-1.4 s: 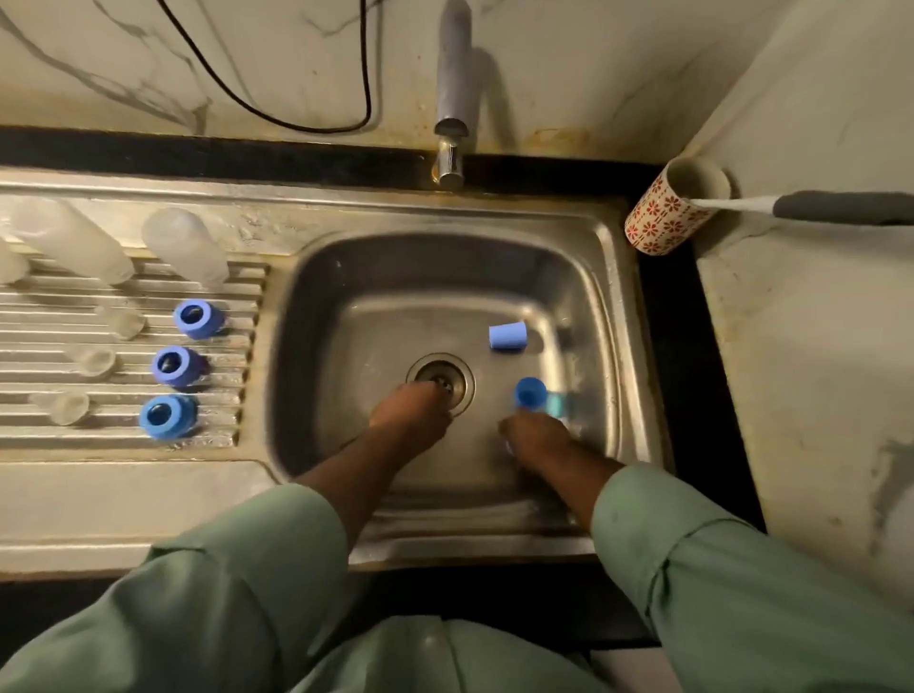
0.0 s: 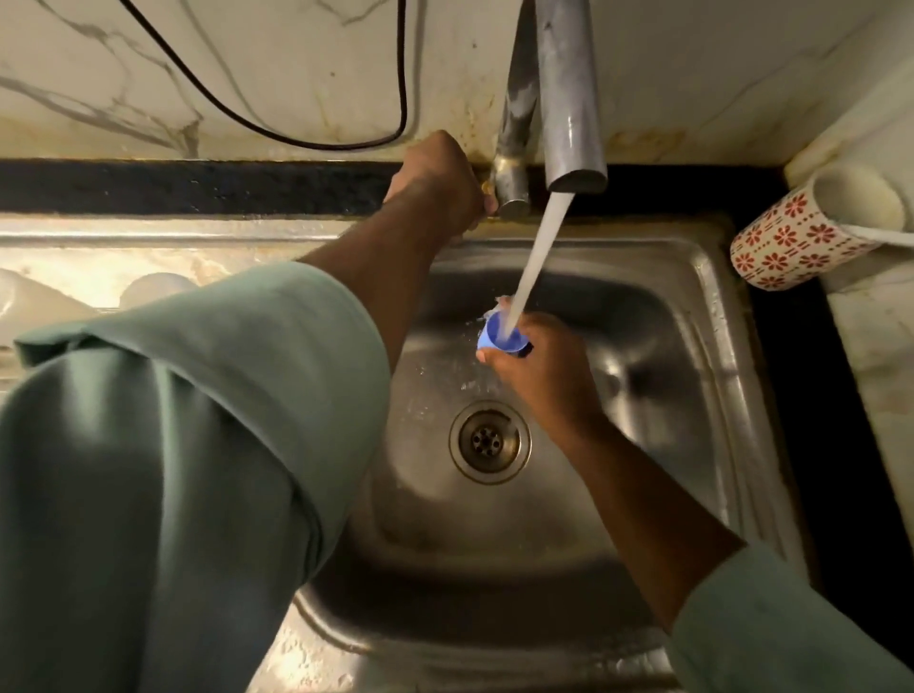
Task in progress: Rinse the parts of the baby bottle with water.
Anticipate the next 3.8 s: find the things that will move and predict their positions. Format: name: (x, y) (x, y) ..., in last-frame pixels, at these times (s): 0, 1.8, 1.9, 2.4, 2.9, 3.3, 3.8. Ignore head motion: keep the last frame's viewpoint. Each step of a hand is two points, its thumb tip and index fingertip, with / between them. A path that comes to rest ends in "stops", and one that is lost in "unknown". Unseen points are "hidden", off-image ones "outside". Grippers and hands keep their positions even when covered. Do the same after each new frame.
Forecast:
periwinkle flat-topped bottle cap: (501, 334) (481, 361) (477, 358) (482, 362) (490, 338) (535, 391) (272, 372)
left hand: (494, 202)/(471, 192) (468, 183)/(475, 201) (464, 179)/(473, 197) (478, 192)/(469, 196) (496, 174)/(495, 162) (457, 305)/(457, 270) (7, 482)/(16, 434)
right hand: (479, 353)/(494, 328) (487, 379)/(476, 340) (480, 380)/(480, 341) (487, 386)/(497, 354) (500, 368)/(498, 318) (529, 405)/(529, 378) (245, 437)/(217, 364)

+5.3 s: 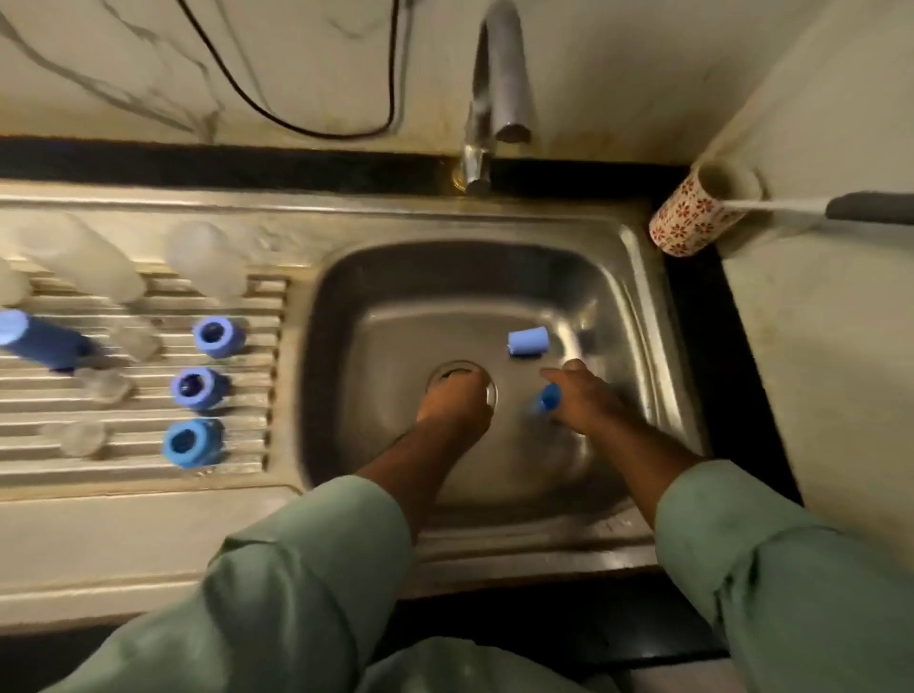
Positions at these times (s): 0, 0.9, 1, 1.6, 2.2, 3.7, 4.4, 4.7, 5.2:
translucent blue dome cap: (550, 397) (481, 311) (473, 315) (456, 321) (461, 322) (466, 322) (466, 330) (462, 332) (482, 275)
left hand: (482, 404)/(486, 397) (463, 183)/(449, 171) (466, 183)/(449, 169) (458, 178)/(442, 171) (461, 179)/(454, 182) (459, 181)/(441, 178) (453, 182)/(442, 193) (454, 181)/(439, 191) (465, 195)/(468, 185)
right hand: (550, 418)/(541, 370) (469, 325)/(477, 282) (459, 329)/(469, 291) (440, 290)/(440, 303) (459, 337)/(447, 319) (456, 339)/(457, 303) (468, 311)/(450, 329) (473, 305)/(457, 318) (473, 287)/(487, 241)

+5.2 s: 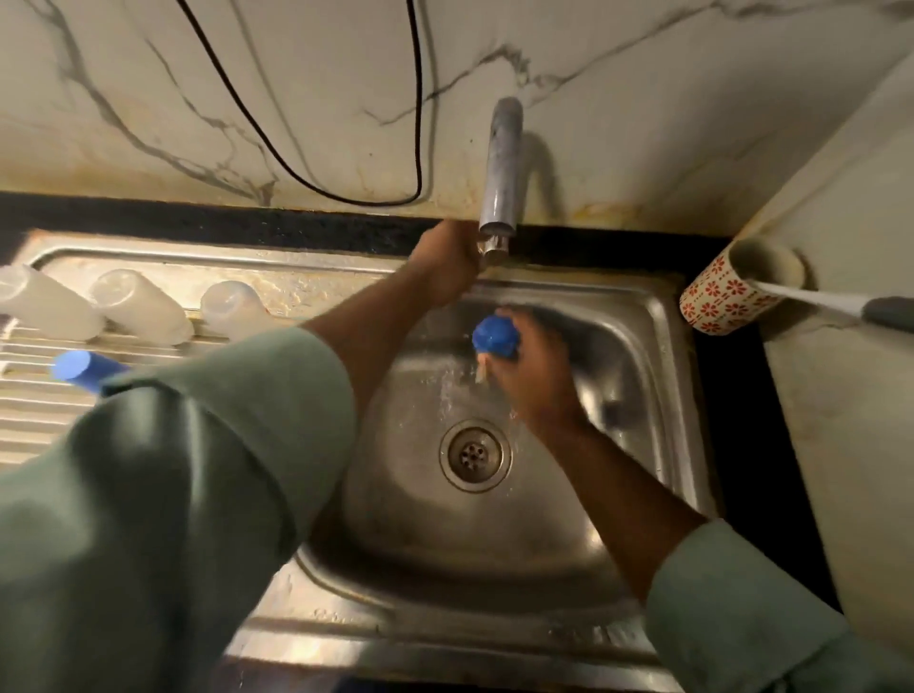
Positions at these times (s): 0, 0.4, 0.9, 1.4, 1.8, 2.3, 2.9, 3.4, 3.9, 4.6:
translucent blue dome cap: (496, 337) (489, 398) (61, 365) (58, 412) stops
periwinkle flat-topped bottle cap: (555, 405) (555, 405) (555, 405) (555, 405) (555, 405) (541, 407) (490, 367) (486, 360) (464, 368) (491, 365)
left hand: (477, 262)/(483, 251) (334, 376)/(353, 350) (17, 451)/(30, 438) (1, 452)/(4, 456) (177, 393)/(190, 382) (487, 329)/(499, 312) (477, 241)/(473, 225) (475, 228)/(471, 214) (470, 233)/(469, 226) (473, 234)/(469, 212)
right hand: (480, 352)/(498, 307) (470, 412)/(483, 388) (26, 402)/(13, 346) (49, 412)/(3, 384) (239, 403)/(232, 391) (547, 415)/(539, 407) (474, 367)/(484, 345) (473, 371)/(478, 336) (450, 372)/(453, 352) (464, 380)/(479, 340)

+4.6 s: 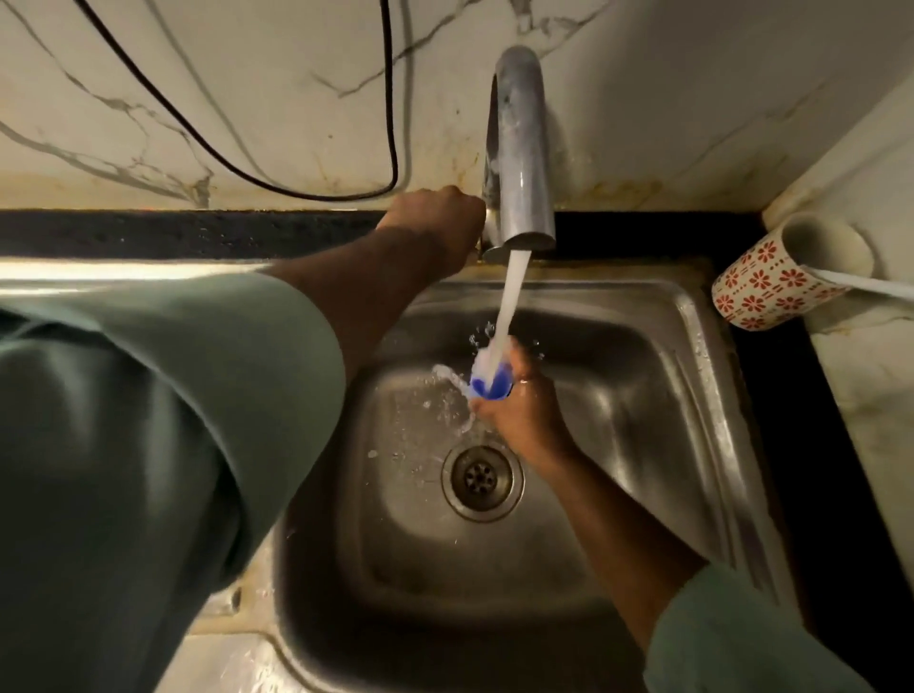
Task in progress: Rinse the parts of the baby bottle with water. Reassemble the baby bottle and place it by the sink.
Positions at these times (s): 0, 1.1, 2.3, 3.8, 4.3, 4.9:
periwinkle flat-topped bottle cap: (491, 379) (461, 377) (460, 393) (349, 431) outside outside
chrome faucet handle: (484, 243) (482, 242) (471, 257) (496, 233) stops
left hand: (468, 236)/(459, 207) (462, 245)/(452, 215) (456, 263)/(463, 258) (178, 553)/(186, 473) outside outside
right hand: (465, 404)/(478, 356) (464, 363)/(444, 380) (454, 407)/(459, 377) (341, 476)/(338, 425) outside outside

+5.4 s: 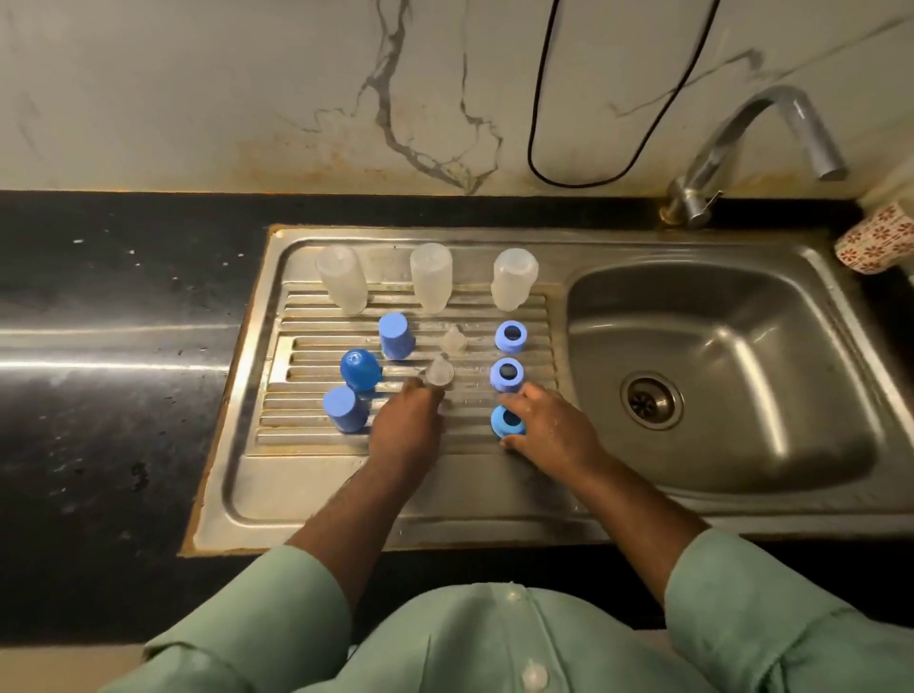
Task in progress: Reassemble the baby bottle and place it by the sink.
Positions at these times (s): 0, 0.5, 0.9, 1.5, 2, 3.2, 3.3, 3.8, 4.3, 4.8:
bright blue screw ring: (507, 421) (609, 297) (487, 377) (415, 389) (379, 398) (455, 340) (452, 345) (467, 366) (457, 391) (479, 382)
clear silicone nipple: (441, 394) (452, 377) (463, 360) (417, 377) (399, 392) (462, 341) (457, 344) (469, 362) (461, 383) (482, 375)
left hand: (436, 411)/(438, 392) (477, 363)/(479, 331) (465, 353)/(456, 353) (426, 385)/(429, 373) (383, 395)/(413, 398) (460, 358)/(475, 345) (457, 365)/(477, 357) (468, 365)/(477, 345) (466, 375)/(481, 383) (487, 361)/(502, 362)
right hand: (503, 438)/(499, 400) (577, 334)/(596, 277) (477, 410)/(495, 358) (402, 414)/(423, 348) (371, 426)/(376, 346) (446, 366)/(440, 332) (443, 373)/(435, 338) (455, 351)/(455, 306) (441, 378)/(444, 356) (459, 368)/(476, 359)

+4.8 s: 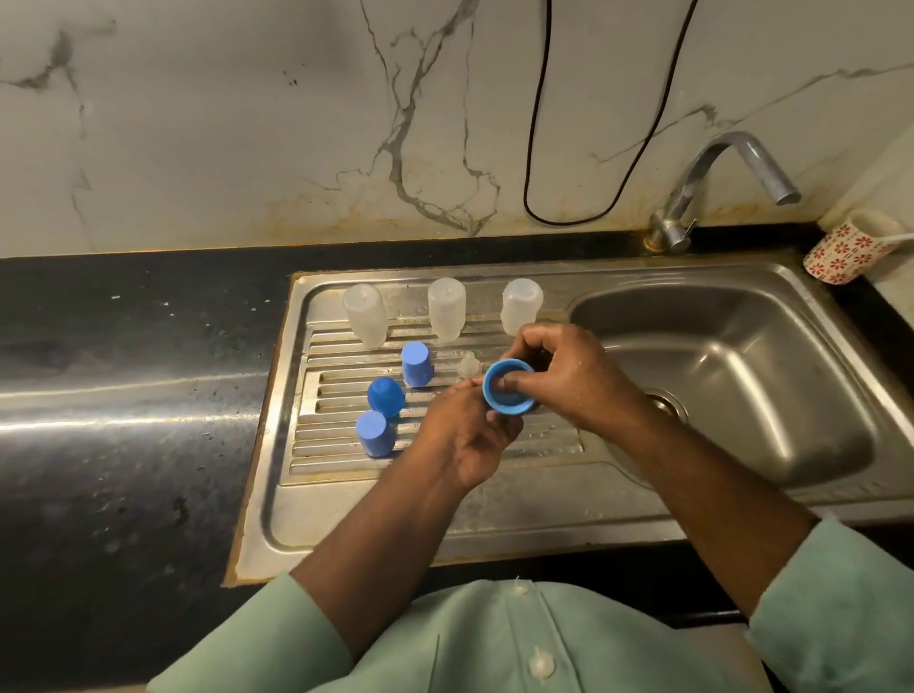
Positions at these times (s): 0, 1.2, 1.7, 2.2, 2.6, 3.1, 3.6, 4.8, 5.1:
bright blue screw ring: (510, 387) (613, 334) (609, 285) (507, 329) (484, 357) (483, 339) (493, 343) (425, 351) (316, 338)
clear silicone nipple: (507, 387) (628, 322) (636, 286) (539, 317) (515, 350) (521, 342) (528, 333) (441, 340) (321, 318)
short wide translucent baby bottle: (521, 304) (554, 274) (538, 298) (453, 352) (428, 366) (418, 364) (446, 360) (407, 372) (305, 362)
left hand: (511, 374)/(526, 372) (557, 282)/(555, 234) (545, 276)/(520, 289) (458, 316)/(475, 350) (450, 403)/(435, 336) (419, 333)/(462, 363) (467, 398)/(454, 318) (445, 386)/(408, 339) (348, 369)/(306, 327)
right hand: (490, 379)/(504, 369) (611, 331)/(617, 315) (619, 285)/(629, 245) (516, 343)/(503, 299) (484, 370)/(478, 333) (492, 364)/(473, 327) (484, 337)/(483, 322) (408, 297)/(435, 332) (406, 378)/(362, 361)

